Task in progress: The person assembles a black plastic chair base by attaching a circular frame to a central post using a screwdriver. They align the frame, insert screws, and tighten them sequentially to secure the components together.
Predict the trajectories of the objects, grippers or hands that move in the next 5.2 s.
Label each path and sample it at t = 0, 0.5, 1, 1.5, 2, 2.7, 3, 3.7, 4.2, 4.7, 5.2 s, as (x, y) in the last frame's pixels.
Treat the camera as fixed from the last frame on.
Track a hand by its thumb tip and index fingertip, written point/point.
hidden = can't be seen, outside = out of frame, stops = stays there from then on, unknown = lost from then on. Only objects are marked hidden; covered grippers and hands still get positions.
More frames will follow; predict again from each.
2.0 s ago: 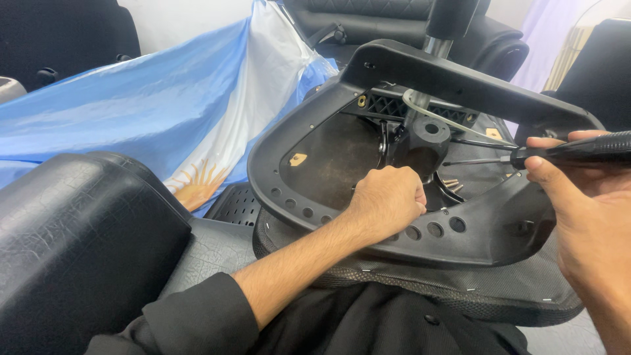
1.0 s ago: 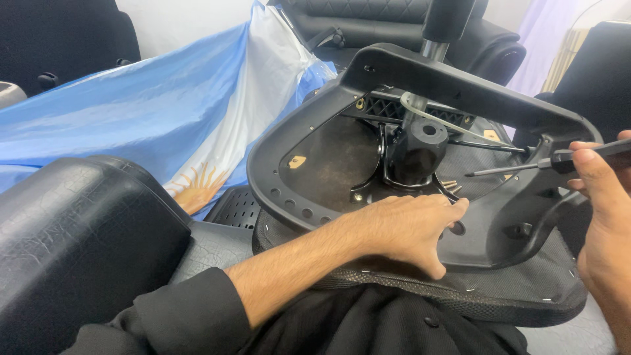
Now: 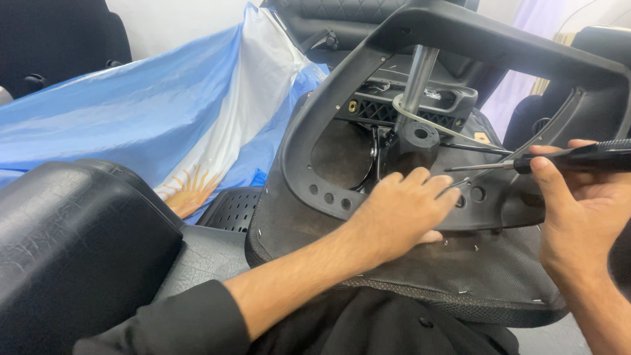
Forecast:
black-handled screwdriver: (562, 160) (542, 161) (482, 167) (469, 166) (469, 172) (446, 159) (451, 159) (456, 166) (440, 160) (458, 163) (464, 159)
black plastic chair frame with holes: (508, 44) (494, 45) (488, 45) (489, 43) (489, 44) (491, 42) (494, 42) (495, 42) (490, 38) (484, 37) (486, 35)
left hand: (435, 241)/(448, 193) (383, 231)/(367, 192) (381, 230)/(369, 196) (380, 231)/(370, 196) (380, 231)/(371, 196) (380, 232)/(374, 195) (380, 232)/(374, 194) (379, 232)/(373, 196) (378, 229)/(372, 193) (379, 229)/(370, 193) (383, 232)/(374, 193)
right hand: (540, 163)/(578, 146) (529, 170)/(559, 138) (450, 191)/(465, 158) (435, 195)/(444, 166) (440, 199)/(440, 162) (417, 192)/(421, 161) (425, 194)/(422, 156) (418, 194)/(421, 167) (413, 194)/(411, 166) (433, 196)/(435, 164) (432, 189)/(431, 156)

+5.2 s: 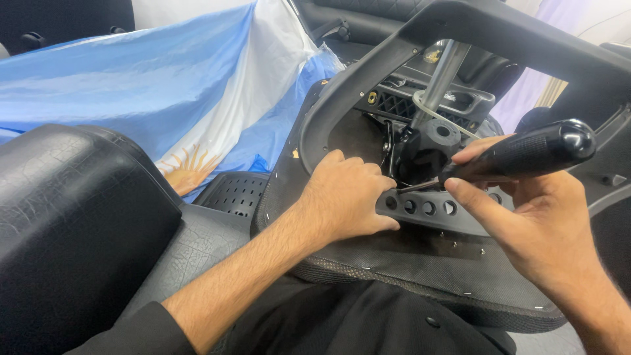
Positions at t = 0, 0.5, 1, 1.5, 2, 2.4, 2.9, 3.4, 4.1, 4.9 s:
black-handled screwdriver: (493, 164) (485, 170) (493, 164) (481, 182) (466, 192) (490, 178) (485, 183) (493, 192) (493, 194) (481, 195)
left hand: (393, 230)/(386, 191) (395, 232)/(382, 195) (398, 232)/(387, 191) (398, 232)/(386, 196) (399, 233)/(387, 197) (399, 232)/(387, 199) (399, 233)/(387, 198) (398, 232)/(388, 194) (398, 233)/(387, 194) (409, 236)/(376, 203)
right hand: (456, 191)/(459, 158) (452, 200)/(452, 171) (450, 190)/(454, 162) (448, 207)/(448, 163) (437, 213)/(443, 187) (450, 199)/(449, 174) (448, 202)/(461, 167) (448, 207)/(455, 182) (451, 208)/(455, 179) (449, 215)/(459, 188)

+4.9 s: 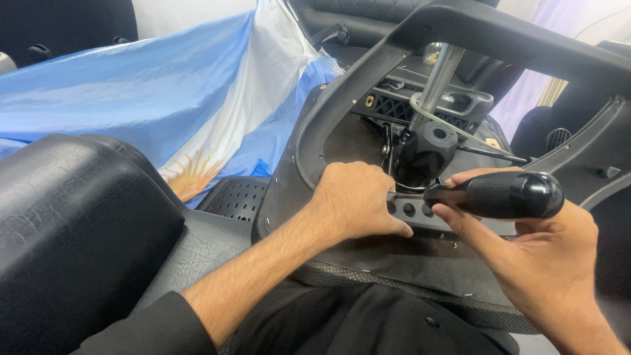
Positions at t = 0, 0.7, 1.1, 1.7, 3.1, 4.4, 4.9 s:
black-handled screwdriver: (477, 195) (498, 189) (504, 188) (505, 190) (586, 144) (452, 228) (451, 229)
left hand: (408, 237)/(375, 204) (408, 239)/(378, 204) (408, 238)/(380, 201) (407, 238)/(381, 200) (406, 239)/(383, 196) (397, 198)/(393, 197) (401, 200)/(391, 196)
right hand: (446, 215)/(455, 189) (457, 205)/(469, 170) (454, 201)/(465, 175) (461, 205)/(466, 170) (526, 164)/(526, 149) (431, 238)/(439, 224) (432, 239)/(439, 222)

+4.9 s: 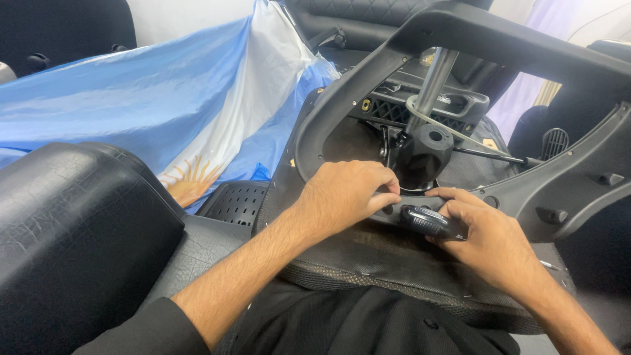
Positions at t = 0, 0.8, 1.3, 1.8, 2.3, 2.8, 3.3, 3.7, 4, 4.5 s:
black-handled screwdriver: (449, 228) (448, 228) (448, 229) (448, 230) (449, 229) (447, 230) (445, 228) (477, 146) (487, 106) (448, 92)
left hand: (398, 200)/(388, 196) (405, 199)/(389, 193) (401, 191)/(384, 193) (402, 195)/(381, 196) (401, 190)/(387, 192) (331, 137)/(323, 100) (347, 108)/(349, 109) stops
right hand: (430, 238)/(437, 221) (430, 238)/(437, 222) (430, 237)/(437, 220) (430, 237)/(437, 223) (430, 237)/(437, 223) (431, 235)/(439, 221) (431, 243)/(434, 226) (462, 173)/(457, 144) (451, 125)/(474, 86) (414, 105)/(438, 72)

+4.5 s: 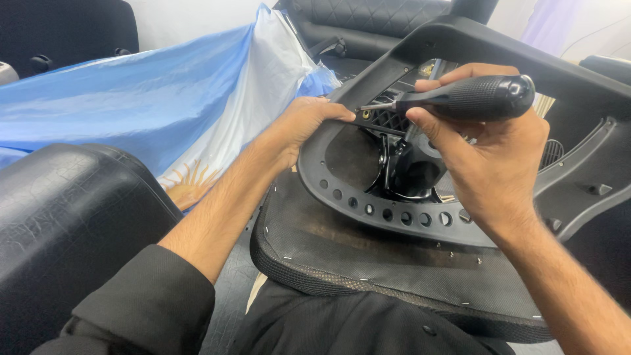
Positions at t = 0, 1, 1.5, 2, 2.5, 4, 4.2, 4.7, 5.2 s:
black-handled screwdriver: (449, 101) (437, 93) (438, 81) (438, 81) (428, 94) (436, 78) (437, 81) (440, 84) (446, 77)
black plastic chair frame with holes: (515, 63) (515, 64) (522, 67) (525, 65) (523, 65) (527, 64) (528, 65) (531, 67) (543, 68)
right hand: (416, 112)/(439, 81) (401, 110)/(422, 87) (399, 100)/(418, 79) (401, 101)/(416, 75) (391, 110)/(396, 90) (400, 102)/(412, 66) (402, 105)/(409, 67) (398, 106)/(417, 81) (410, 97)/(411, 77)

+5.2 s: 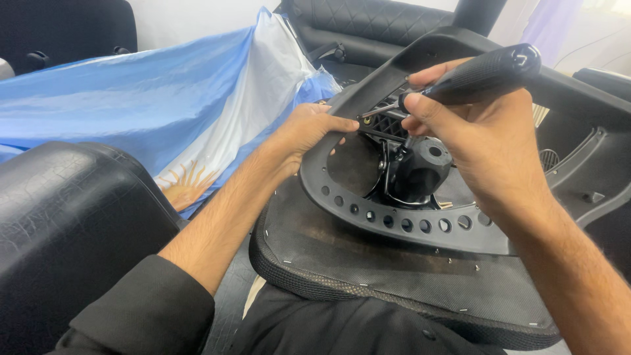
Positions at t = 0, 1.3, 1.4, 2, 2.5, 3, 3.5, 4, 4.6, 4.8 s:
black-handled screwdriver: (451, 87) (450, 94) (451, 96) (450, 95) (453, 106) (452, 112) (447, 123) (459, 119) (563, 117) (509, 124)
black plastic chair frame with holes: (542, 81) (543, 82) (544, 82) (543, 82) (517, 67) (515, 69) (514, 72) (514, 72) (514, 70) (495, 60)
left hand: (354, 126)/(349, 124) (352, 127)/(352, 122) (353, 127)/(351, 121) (354, 128)/(353, 122) (353, 127)/(354, 120) (354, 127)/(352, 116) (354, 127)/(346, 76) (358, 126)/(357, 107) stops
right hand: (415, 105)/(416, 85) (413, 114)/(428, 76) (415, 117)/(427, 80) (415, 116)/(427, 81) (411, 117)/(425, 95) (411, 129)/(420, 101) (412, 138)/(415, 114) (424, 136)/(430, 110) (494, 120)/(496, 119) (459, 141)/(461, 141)

